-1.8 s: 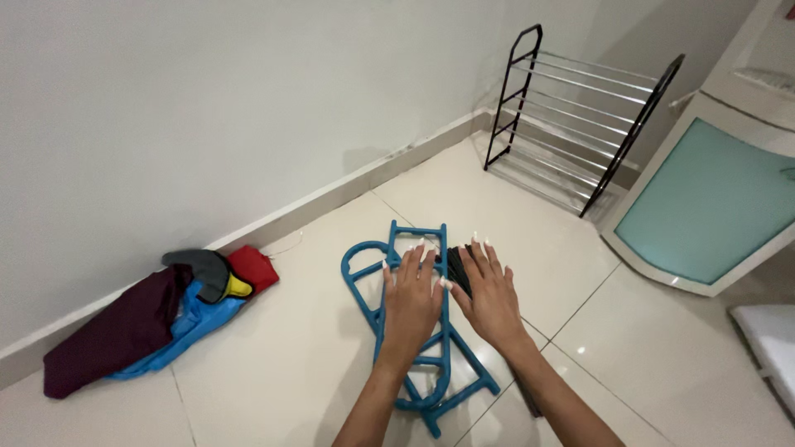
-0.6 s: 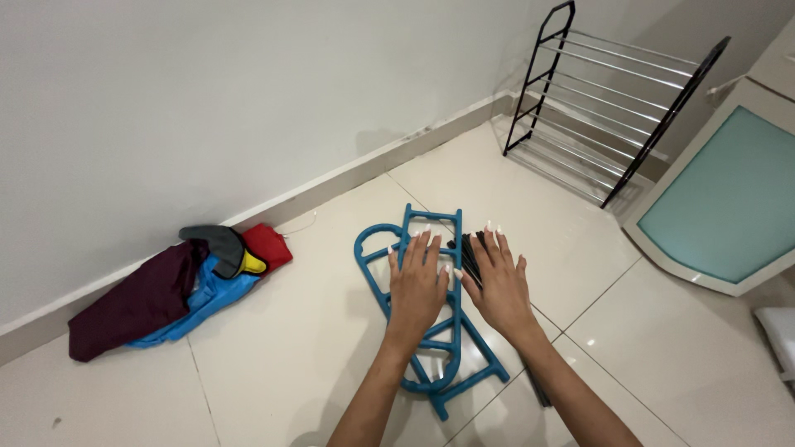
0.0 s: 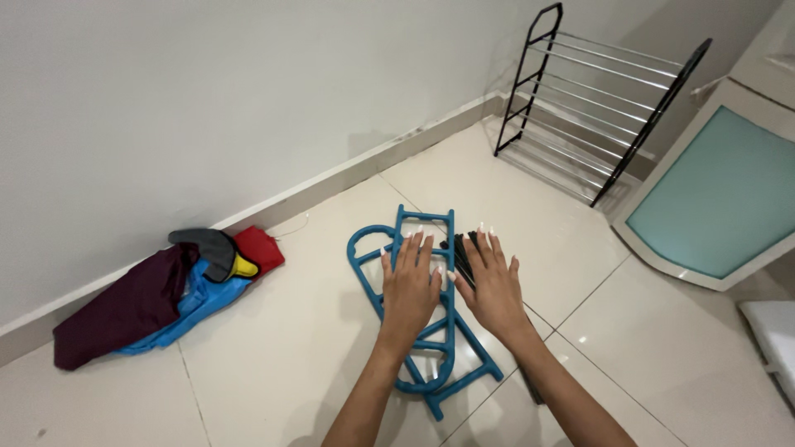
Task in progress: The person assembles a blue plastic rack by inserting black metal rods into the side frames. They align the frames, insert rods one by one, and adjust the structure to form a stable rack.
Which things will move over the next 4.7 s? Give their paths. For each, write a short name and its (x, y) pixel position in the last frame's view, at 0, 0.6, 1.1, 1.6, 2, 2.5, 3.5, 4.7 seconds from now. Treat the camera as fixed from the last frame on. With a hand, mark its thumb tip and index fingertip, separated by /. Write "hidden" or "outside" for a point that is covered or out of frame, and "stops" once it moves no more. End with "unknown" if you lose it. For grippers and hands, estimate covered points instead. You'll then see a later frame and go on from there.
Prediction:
left hand: (438, 271)/(430, 237) (436, 272)/(428, 238) (437, 272)/(427, 240) (439, 273)/(429, 242) (440, 276)/(430, 243) (434, 281)/(423, 251) (402, 319)/(388, 295) (399, 323)/(386, 305)
right hand: (452, 277)/(468, 239) (449, 276)/(464, 237) (452, 273)/(467, 237) (456, 277)/(469, 238) (457, 277)/(470, 238) (451, 283)/(462, 248) (441, 318)/(445, 288) (455, 310)/(459, 300)

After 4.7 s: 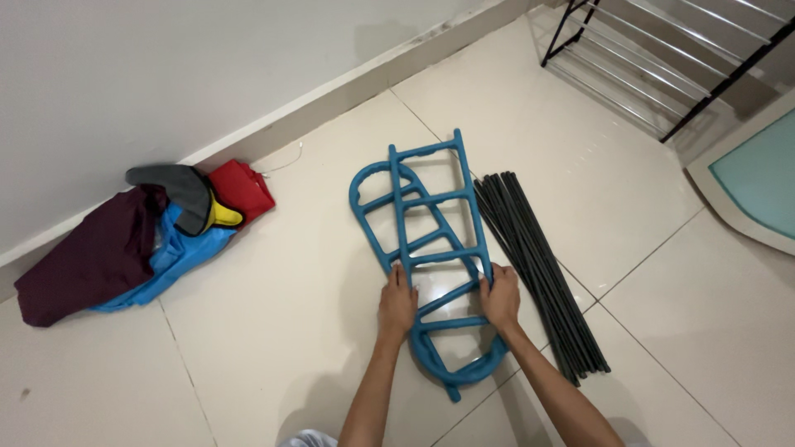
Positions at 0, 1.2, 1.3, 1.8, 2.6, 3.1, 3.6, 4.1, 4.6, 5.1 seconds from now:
blue plastic side frame: (442, 257) (345, 241) (343, 251) (347, 262) (346, 255) (354, 268) (359, 278) (362, 277) (366, 269) (422, 285)
blue plastic side frame: (425, 274) (425, 274) (425, 274) (425, 280) (439, 274) (481, 233) (451, 218) (474, 214) (558, 216) (552, 226)
left hand: (414, 289)/(399, 266) (306, 281)/(297, 251) (303, 286)/(298, 254) (370, 282)/(349, 261) (375, 307)/(378, 270) (380, 316)/(382, 286) (371, 333)/(374, 315) (403, 298)/(400, 275) (386, 301)/(395, 285) (422, 325)/(439, 316)
right hand: (485, 278)/(491, 265) (410, 287)/(415, 257) (413, 290)/(418, 257) (431, 286)/(454, 259) (477, 263)/(484, 252) (504, 245)/(513, 224) (486, 240)/(484, 214) (507, 236)/(504, 212) (580, 240)/(587, 216) (563, 244)/(564, 226)

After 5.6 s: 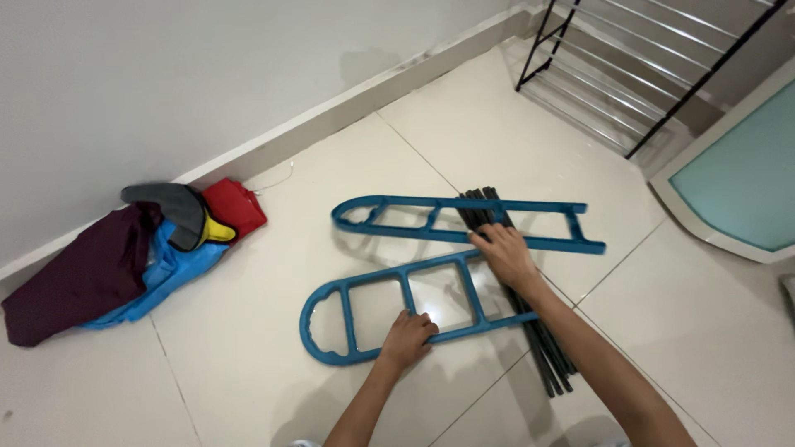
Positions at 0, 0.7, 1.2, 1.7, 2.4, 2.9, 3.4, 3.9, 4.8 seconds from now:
blue plastic side frame: (416, 302) (425, 294) (423, 294) (428, 278) (394, 284) (373, 296) (367, 286) (361, 281) (379, 286)
blue plastic side frame: (462, 222) (390, 209) (379, 202) stops
left hand: (429, 346)/(434, 333) (400, 313)/(388, 290) (411, 323)/(403, 301) (421, 326)/(425, 307) (377, 271)/(369, 249) (370, 297)/(360, 259) (356, 297)/(347, 270) (354, 302)/(348, 278) (430, 315)/(426, 287)
right hand: (487, 247)/(473, 235) (432, 231)/(420, 215) (468, 267)/(468, 244) (470, 315)/(471, 279) (428, 263)/(429, 245) (408, 265)/(412, 253) (403, 253)/(403, 240) (424, 294)/(431, 267) (445, 308)/(453, 280)

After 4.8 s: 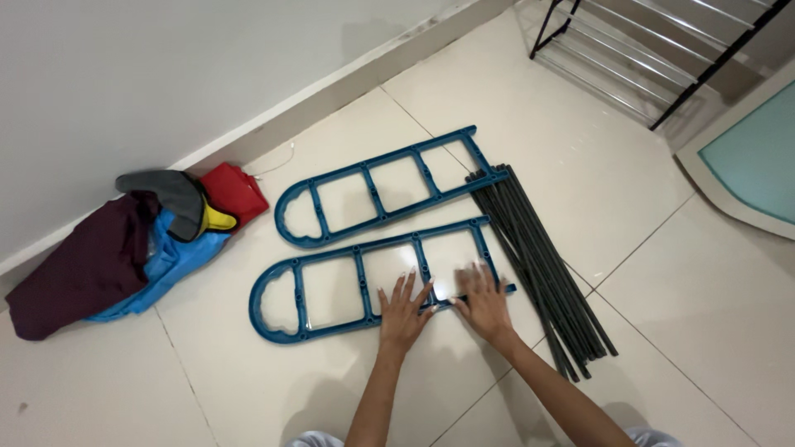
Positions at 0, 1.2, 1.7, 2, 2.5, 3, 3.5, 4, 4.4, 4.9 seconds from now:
bundle of black rods: (539, 264) (538, 260) (543, 253) (555, 252) (560, 252) stops
left hand: (436, 309)/(431, 280) (492, 287)/(485, 253) (523, 275)/(517, 251) (512, 280)/(508, 255) (489, 293)/(478, 258) (442, 287)/(424, 259) (459, 285)/(445, 257) (499, 276)/(490, 248) (504, 280)/(497, 252) (483, 276)/(477, 248)
right hand: (453, 301)/(462, 271) (526, 287)/(555, 251) (536, 280)/(545, 257) (551, 279)/(561, 255) (523, 274)/(542, 246) (470, 290)/(478, 264) (491, 290)/(500, 261) (543, 273)/(564, 248) (553, 264)/(560, 258) (565, 256)/(567, 252)

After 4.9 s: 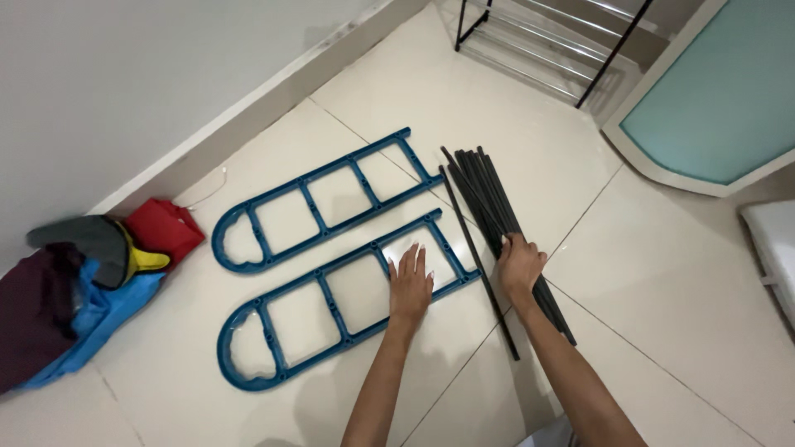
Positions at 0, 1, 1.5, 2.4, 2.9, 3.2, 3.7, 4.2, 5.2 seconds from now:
blue plastic side frame: (339, 304) (339, 304) (339, 304) (339, 304) (339, 304) (332, 313) (324, 322) (323, 338) (322, 338)
black metal rod: hidden (384, 178) (375, 179) (414, 168) (485, 150) (522, 157) (546, 156) (545, 162) (523, 129)
left hand: (432, 276)/(422, 250) (404, 232)/(401, 217) (394, 222)/(393, 204) (413, 245)/(415, 226) (404, 269)/(395, 253) (400, 269)/(385, 248) (384, 290)/(376, 262) (394, 287)/(384, 261) (405, 280)/(395, 252)
right hand: (506, 243)/(509, 240) (409, 255)/(413, 240) (405, 264)/(412, 253) (419, 265)/(416, 253) (445, 249)/(442, 243) (460, 249)/(461, 245) (458, 243)/(462, 235) (447, 237)/(448, 229) (428, 227)/(432, 222)

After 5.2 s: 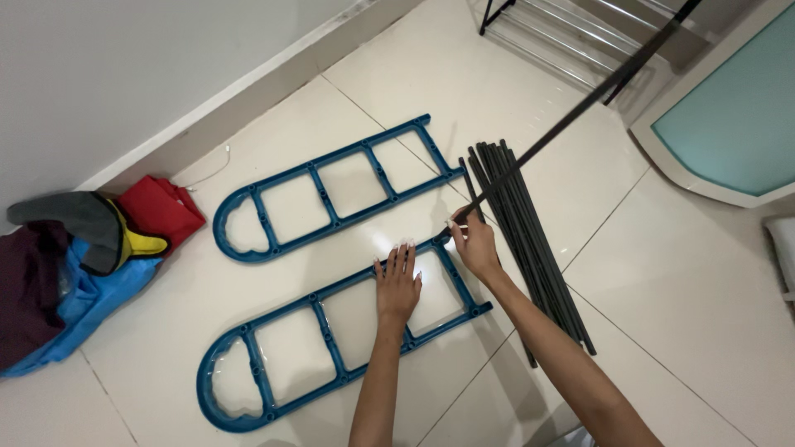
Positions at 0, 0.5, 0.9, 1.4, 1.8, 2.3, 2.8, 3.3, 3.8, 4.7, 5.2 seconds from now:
black metal rod: (565, 122) (492, 124) (478, 135) (499, 136) (499, 134) (490, 134) (484, 143) (452, 158) (497, 156) (501, 149) (494, 149)
left hand: (420, 275)/(411, 245) (419, 274)/(411, 245) (419, 274)/(410, 245) (420, 272)/(411, 244) (421, 274)/(412, 245) (422, 271)/(411, 245) (444, 233)/(443, 222) (438, 228)/(440, 227) (454, 236)/(448, 220) (413, 278)/(392, 245) (392, 250)/(370, 231)
right hand: (451, 222)/(455, 216) (440, 224)/(442, 217) (437, 226)/(441, 221) (439, 225)/(443, 219) (439, 228)/(443, 223) (440, 228)/(441, 224) (451, 199)/(450, 193) (435, 196)/(430, 202) (459, 192)/(453, 194) (463, 185)/(456, 187) (464, 187)/(457, 190)

